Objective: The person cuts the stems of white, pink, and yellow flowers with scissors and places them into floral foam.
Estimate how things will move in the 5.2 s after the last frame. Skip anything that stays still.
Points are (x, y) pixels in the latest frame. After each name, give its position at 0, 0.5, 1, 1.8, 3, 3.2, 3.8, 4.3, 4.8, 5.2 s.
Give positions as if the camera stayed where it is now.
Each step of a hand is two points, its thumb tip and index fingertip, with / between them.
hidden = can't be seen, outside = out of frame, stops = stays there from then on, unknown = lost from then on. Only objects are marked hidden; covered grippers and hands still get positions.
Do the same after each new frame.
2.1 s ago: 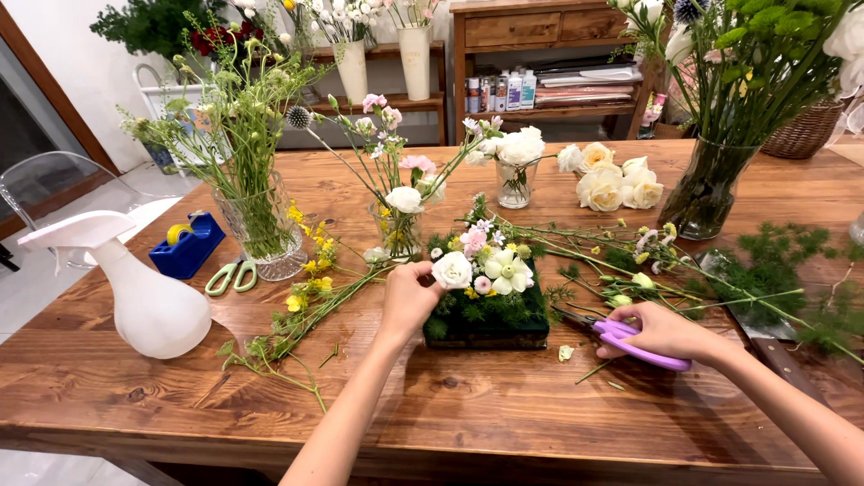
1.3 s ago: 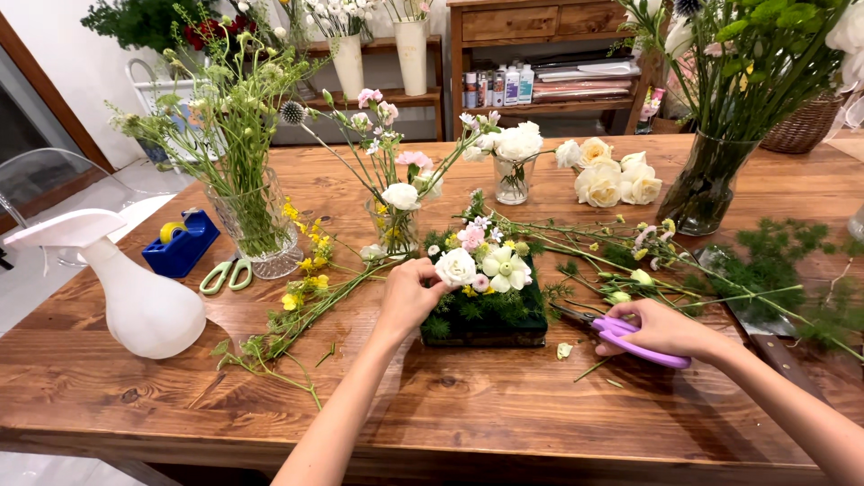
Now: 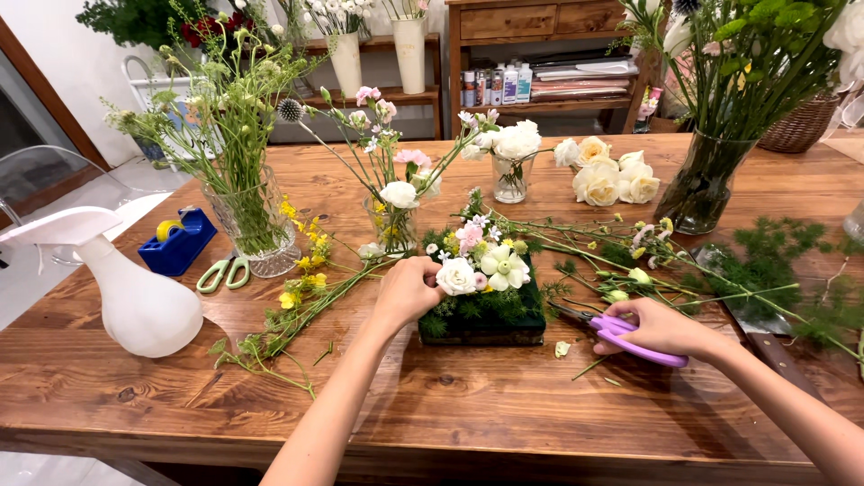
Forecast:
purple-handled scissors: (614, 331) (616, 330) (614, 331) (613, 331) (625, 271) (616, 256) (588, 250) (616, 260) (642, 266) (633, 269)
thin stem with small pale lilac flowers: (452, 149) (452, 149) (452, 149) (452, 149) (452, 149) (452, 149) (452, 149) (452, 149) (429, 120) (400, 105)
left hand: (449, 287)/(436, 294) (434, 291)/(432, 295) (428, 297)/(434, 295) (430, 295)/(441, 296) (386, 187)/(393, 189) (361, 180)/(376, 168) (357, 171)/(362, 163) (402, 165)/(414, 135) (427, 161)/(429, 164) (368, 157)/(368, 150)
right hand: (593, 350)/(604, 336) (593, 348)/(602, 336) (593, 349)/(603, 337) (593, 348)/(603, 336) (603, 286)/(606, 279) (597, 272)/(599, 266) (570, 261)/(571, 250) (594, 272)/(598, 258) (618, 279)/(624, 268) (610, 281)/(613, 270)

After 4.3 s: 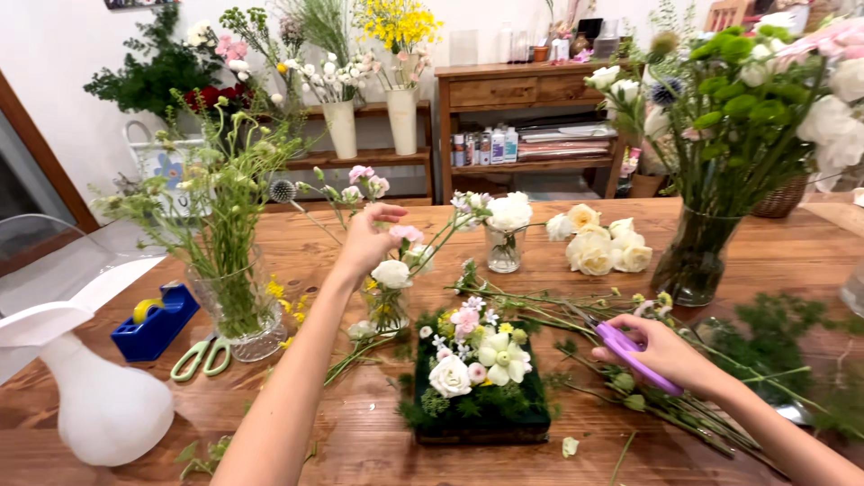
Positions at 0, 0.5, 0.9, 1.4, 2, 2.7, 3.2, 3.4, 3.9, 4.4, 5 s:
purple-handled scissors: (617, 342) (647, 349) (637, 353) (614, 362) (635, 359) (668, 368) (744, 409) (755, 403) (743, 382) (735, 386) (733, 352)
thin stem with small pale lilac flowers: (448, 225) (421, 202) (393, 190) stops
yellow flower sprig: (286, 300) (286, 300) (286, 300) (286, 300) (312, 296) (377, 206) (638, 306) (628, 296) (650, 292) (666, 306) (640, 290)
left hand: (395, 245)/(407, 215) (420, 239)/(421, 242) (360, 236)/(361, 229) (328, 334)/(329, 321) (345, 294)/(342, 297) (352, 211)/(365, 199) (628, 310)/(628, 313) (621, 306)/(619, 300) (629, 298)/(626, 282) (647, 294)/(646, 294) (625, 284)/(610, 282)
right hand: (595, 355)/(598, 339) (621, 362)/(625, 349) (613, 365)/(615, 352) (592, 374)/(593, 355) (610, 372)/(611, 357) (638, 375)/(639, 356) (719, 420)/(715, 403) (719, 414)/(716, 395) (703, 396)/(700, 371) (698, 409)/(698, 375) (698, 377)/(704, 332)

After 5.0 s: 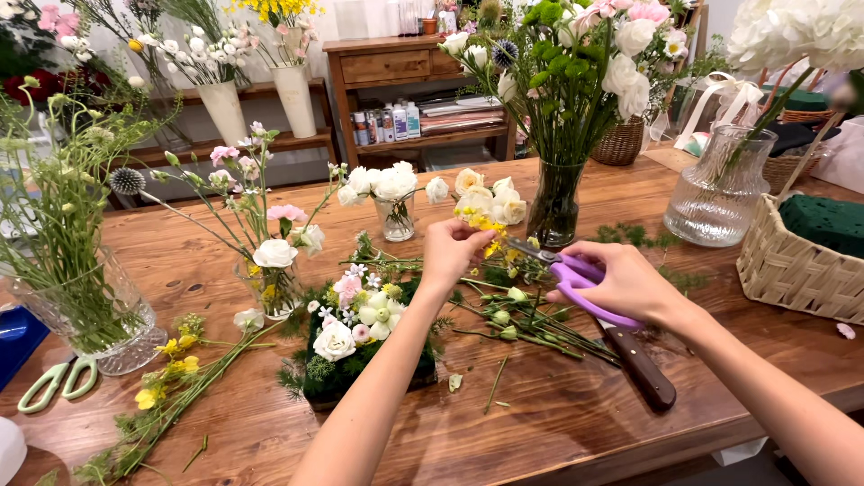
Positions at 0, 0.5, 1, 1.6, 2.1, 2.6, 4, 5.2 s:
purple-handled scissors: (567, 274) (560, 279) (559, 280) (581, 355) stops
yellow flower sprig: (486, 232) (495, 241) (457, 219) (406, 270) (414, 280) (421, 300) (410, 336) (403, 337)
left hand: (494, 233)/(484, 234) (503, 234)/(494, 238) (453, 224)/(462, 218) (404, 265)/(402, 267) (407, 282)/(414, 278) (420, 295)/(425, 286) (372, 274)/(379, 267) (369, 258)/(378, 253)
right hand: (549, 301)/(555, 263) (551, 302)/(548, 269) (559, 303)/(552, 266) (597, 365)/(566, 341) (445, 294)/(437, 287) (420, 307)/(415, 289) (408, 339)/(416, 344) (471, 323)/(460, 315)

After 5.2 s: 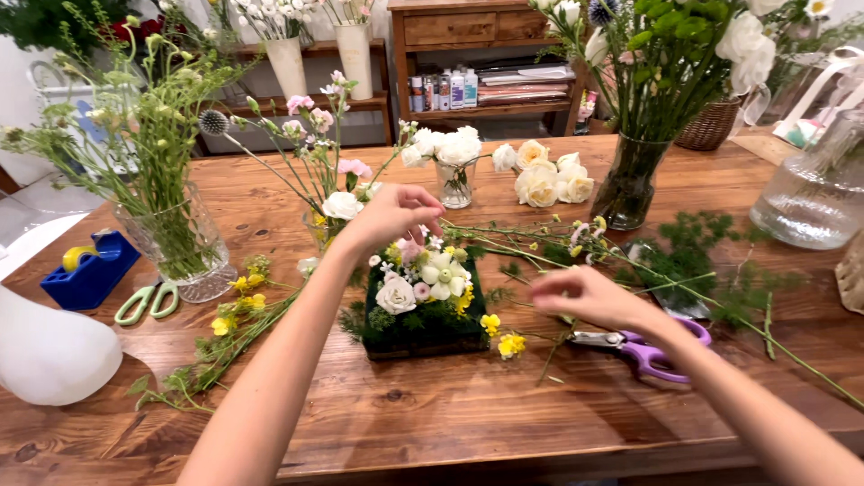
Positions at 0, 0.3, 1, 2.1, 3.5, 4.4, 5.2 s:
purple-handled scissors: (637, 347) (637, 347) (637, 347) (666, 290) (557, 318) stops
yellow flower sprig cutting: (505, 339) (505, 339) (606, 228) (595, 210) (353, 273) (357, 280) (361, 282)
left hand: (439, 218)/(447, 215) (484, 211)/(492, 210) (583, 264)/(587, 262) (571, 239)/(574, 236) (384, 290)/(386, 290) (382, 303)/(385, 304) (376, 304)/(365, 314)
right hand: (535, 295)/(523, 287) (555, 356)/(554, 344) (586, 276)/(579, 271) (626, 323)/(643, 277) (544, 348)/(554, 316) stops

